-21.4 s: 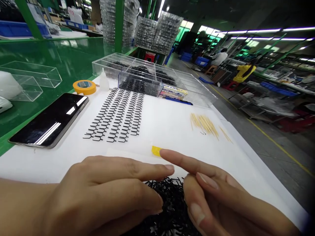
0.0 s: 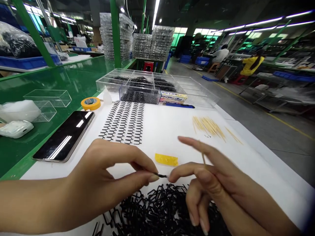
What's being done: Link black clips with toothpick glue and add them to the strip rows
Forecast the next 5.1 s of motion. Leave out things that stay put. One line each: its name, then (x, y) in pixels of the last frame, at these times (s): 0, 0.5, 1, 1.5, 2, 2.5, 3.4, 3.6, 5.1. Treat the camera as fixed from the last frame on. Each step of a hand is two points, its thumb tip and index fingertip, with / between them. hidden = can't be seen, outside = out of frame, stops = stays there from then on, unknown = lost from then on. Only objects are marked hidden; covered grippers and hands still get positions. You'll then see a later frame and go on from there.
wooden toothpick: (204, 159) (195, 162) (188, 163) (183, 165) (183, 167) (181, 168) (177, 172) (172, 185) hidden
black Y-shaped clip: (161, 176) (157, 170) (155, 170) (155, 173) (155, 172) (155, 173) (159, 181) (165, 194) hidden
left hand: (153, 172)/(158, 176) (154, 173)/(158, 178) (154, 171)/(154, 176) (154, 173)/(153, 176) (153, 173)/(152, 176) (154, 174)/(151, 175) (162, 185)/(160, 187) (166, 198)/(165, 203) unknown

